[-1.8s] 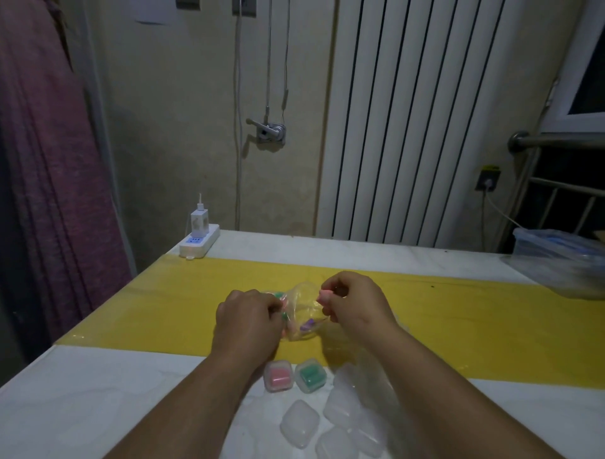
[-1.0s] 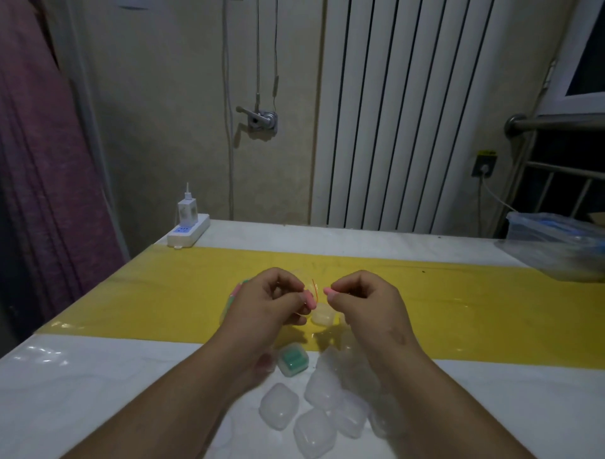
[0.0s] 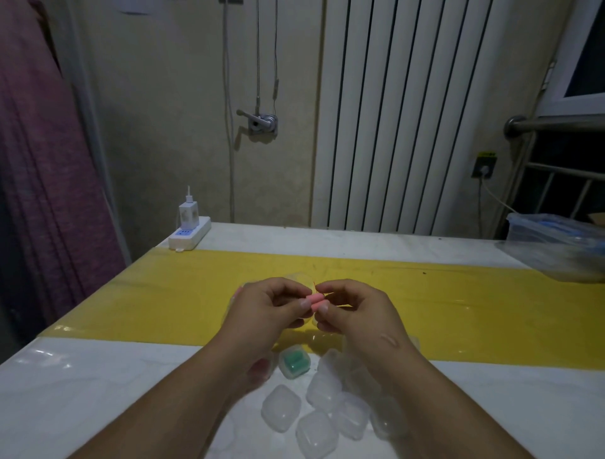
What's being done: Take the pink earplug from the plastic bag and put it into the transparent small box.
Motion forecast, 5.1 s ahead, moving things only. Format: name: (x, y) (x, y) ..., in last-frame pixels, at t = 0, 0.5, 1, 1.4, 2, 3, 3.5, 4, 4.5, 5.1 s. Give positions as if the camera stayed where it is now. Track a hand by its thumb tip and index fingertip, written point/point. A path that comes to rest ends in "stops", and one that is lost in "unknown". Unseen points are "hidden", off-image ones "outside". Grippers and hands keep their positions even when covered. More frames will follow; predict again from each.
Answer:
pair of pink earplugs: (317, 302) (337, 290) (342, 291) (325, 305) hidden (320, 309) (336, 287) (311, 298) (309, 301) (317, 293)
small transparent box: (333, 365) (333, 362) (317, 308) (308, 289) (307, 293) (308, 292) (299, 294) (298, 297) (298, 299) (317, 291)
left hand: (309, 303)/(310, 295) (341, 331)/(328, 327) (315, 314)/(321, 295) (307, 303)/(309, 285) (306, 297)/(304, 282) (300, 277)/(304, 266) (310, 308)/(307, 279) (314, 309)/(311, 284) (315, 311)/(310, 285) (311, 297)/(317, 276)
right hand: (318, 305)/(316, 288) (334, 285)/(342, 288) (346, 288)/(341, 287) (333, 292)/(323, 302) (327, 293)/(320, 286) (321, 303)/(316, 308) (341, 286)/(338, 283) (314, 297)/(316, 295) (307, 292)/(316, 290) (325, 283)/(324, 282)

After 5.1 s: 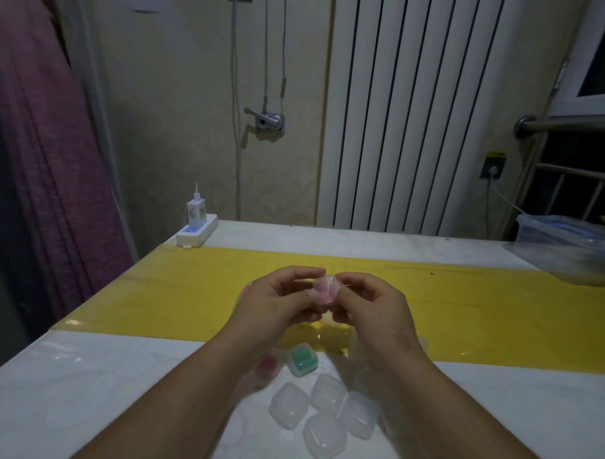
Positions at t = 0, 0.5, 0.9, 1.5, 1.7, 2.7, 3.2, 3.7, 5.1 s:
clear plastic bag of earplugs: hidden (297, 298) (297, 298) (281, 300) (276, 297) (273, 299) (271, 301) (279, 300) (249, 296)
pair of pink earplugs: (325, 292) (340, 301) (316, 349) stops
small transparent box: (325, 290) (341, 301) (316, 348) stops
pair of pink earplugs: hidden hidden hidden hidden hidden hidden hidden (307, 299) (326, 305)
left hand: (319, 295)/(325, 274) (281, 283)/(296, 266) (267, 300)/(281, 274) (278, 308)/(273, 285) (272, 306)/(274, 294) (267, 304)/(267, 302) (272, 307)/(269, 303) (262, 300)/(272, 300) (322, 298)/(316, 293)
right hand: (333, 281)/(332, 280) (332, 293)/(341, 294) (315, 330)/(317, 334) (321, 299)/(296, 297) (298, 304)/(283, 309) (276, 314)/(286, 322) (271, 314)/(282, 317) (299, 292)/(312, 295) (323, 309)/(334, 294)

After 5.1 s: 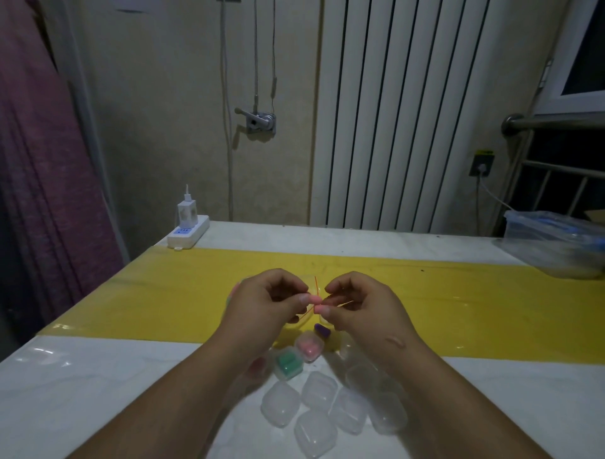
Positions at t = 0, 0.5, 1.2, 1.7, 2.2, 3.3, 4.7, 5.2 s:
pair of pink earplugs: (317, 304) (328, 295) (342, 290) (324, 317) (325, 299) hidden (316, 299) (326, 289)
small transparent box: (319, 391) (319, 391) (317, 316) (304, 299) (311, 303) (309, 296) (301, 300) (316, 287)
left hand: (313, 297)/(307, 292) (314, 302)/(312, 302) (317, 317)/(328, 297) (308, 311)/(308, 302) (309, 313)/(316, 291) (318, 300)/(311, 286) (318, 315)/(315, 286) (295, 288)/(308, 277)
right hand: (314, 307)/(325, 292) (327, 295)/(325, 287) (343, 286)/(341, 280) (319, 304)/(316, 321) (329, 295)/(322, 291) (317, 299)/(319, 322) (321, 290)/(317, 287) (327, 283)/(333, 281)

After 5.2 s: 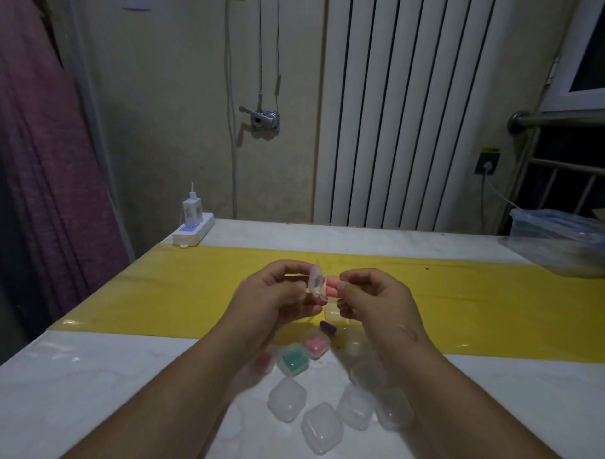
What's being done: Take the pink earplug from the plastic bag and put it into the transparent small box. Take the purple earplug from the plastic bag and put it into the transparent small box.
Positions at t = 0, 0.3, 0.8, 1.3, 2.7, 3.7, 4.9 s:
clear plastic bag of earplugs: (246, 292) (246, 292) (246, 292) (246, 292) (266, 293) (283, 292) (243, 288)
pair of pink earplugs: (332, 287) (320, 285) (343, 292) (317, 362) stops
small transparent box: (321, 284) (320, 285) (343, 292) (316, 362) stops
small transparent box: (286, 399) (286, 399) (286, 399) (286, 399) (286, 399) (286, 399) (298, 357)
purple earplug: hidden hidden hidden hidden (263, 301) (317, 281) (336, 296)
left hand: (301, 285)/(314, 274) (321, 289)/(313, 273) (292, 275)/(295, 265) (263, 274)/(277, 260) (251, 298)/(263, 299) (266, 284)/(274, 272) (305, 359)/(305, 342)
right hand: (332, 280)/(339, 279) (345, 279)/(329, 276) (339, 286)/(342, 286) (316, 346)/(330, 345) (287, 300)/(282, 303) (322, 278)/(323, 285) (337, 294)/(340, 296)

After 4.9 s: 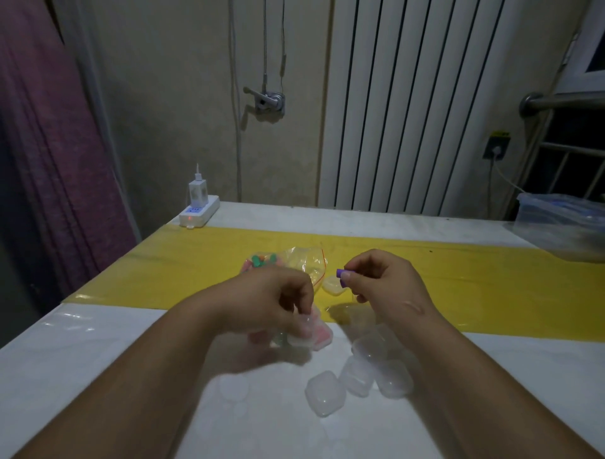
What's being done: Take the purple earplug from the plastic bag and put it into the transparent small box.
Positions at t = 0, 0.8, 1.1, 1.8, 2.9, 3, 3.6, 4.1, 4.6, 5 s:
small transparent box: (302, 329) (318, 279) (307, 277) (308, 283) (318, 270) (320, 271) (310, 274) stops
purple earplug: hidden (335, 298) (334, 292) hidden (330, 294) (331, 296) (327, 288) (323, 281) stops
purple earplug: (340, 274) (331, 293) (329, 285) hidden (328, 288) (326, 290) (335, 272) (321, 268) stops
left hand: (309, 332)/(310, 315) (319, 291)/(322, 264) (318, 299)/(313, 268) (333, 300)/(311, 274) (327, 277)/(314, 268) (324, 267)/(314, 265) (322, 285)/(322, 258) (326, 288)/(325, 258) (325, 286)/(322, 256) (325, 290)/(321, 262)
right hand: (341, 272)/(344, 273) (326, 276)/(325, 291) (337, 280)/(325, 280) (317, 273)/(313, 296) (327, 270)/(319, 286) (329, 274)/(320, 289) (339, 267)/(334, 267) (324, 272)/(323, 268) (325, 267)/(322, 263) (327, 266)/(336, 256)

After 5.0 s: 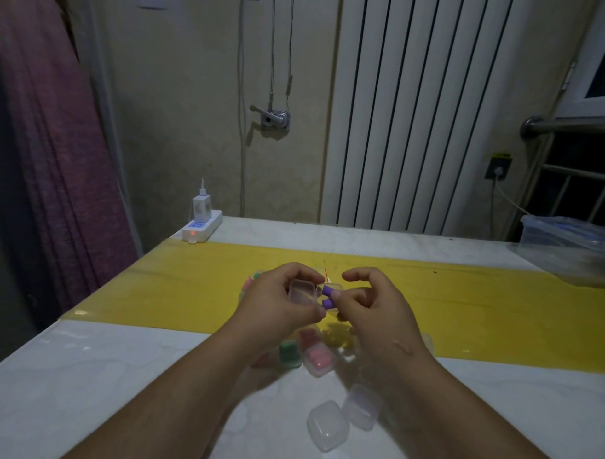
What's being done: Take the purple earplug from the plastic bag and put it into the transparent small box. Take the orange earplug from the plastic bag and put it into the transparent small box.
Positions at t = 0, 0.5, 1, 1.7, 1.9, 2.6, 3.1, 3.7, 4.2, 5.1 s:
clear plastic bag of earplugs: (251, 284) (251, 284) (251, 284) (251, 284) (251, 284) (278, 289) (269, 289) (265, 291) (267, 292) (308, 295)
small transparent box: (313, 294) (328, 288) (326, 292) (301, 381) stops
purple earplug: (328, 304) (337, 297) (327, 297) (302, 385) stops
purple earplug: (328, 291) (339, 285) (325, 288) (303, 378) stops
left hand: (328, 313)/(324, 283) (304, 289)/(324, 276) (323, 297)/(323, 271) (254, 272)/(269, 253) (244, 284)/(268, 261) (262, 293)/(269, 289) (255, 287)/(261, 283) (256, 289)/(262, 283) (258, 285)/(261, 281) (315, 283)/(321, 278)
right hand: (331, 288)/(340, 278) (338, 282)/(344, 279) (332, 282)/(327, 287) (295, 357)/(303, 358) (317, 314)/(316, 319) (314, 296)/(304, 293) (279, 299)/(276, 298) (252, 304)/(261, 298) (270, 301)/(270, 297) (331, 302)/(332, 297)

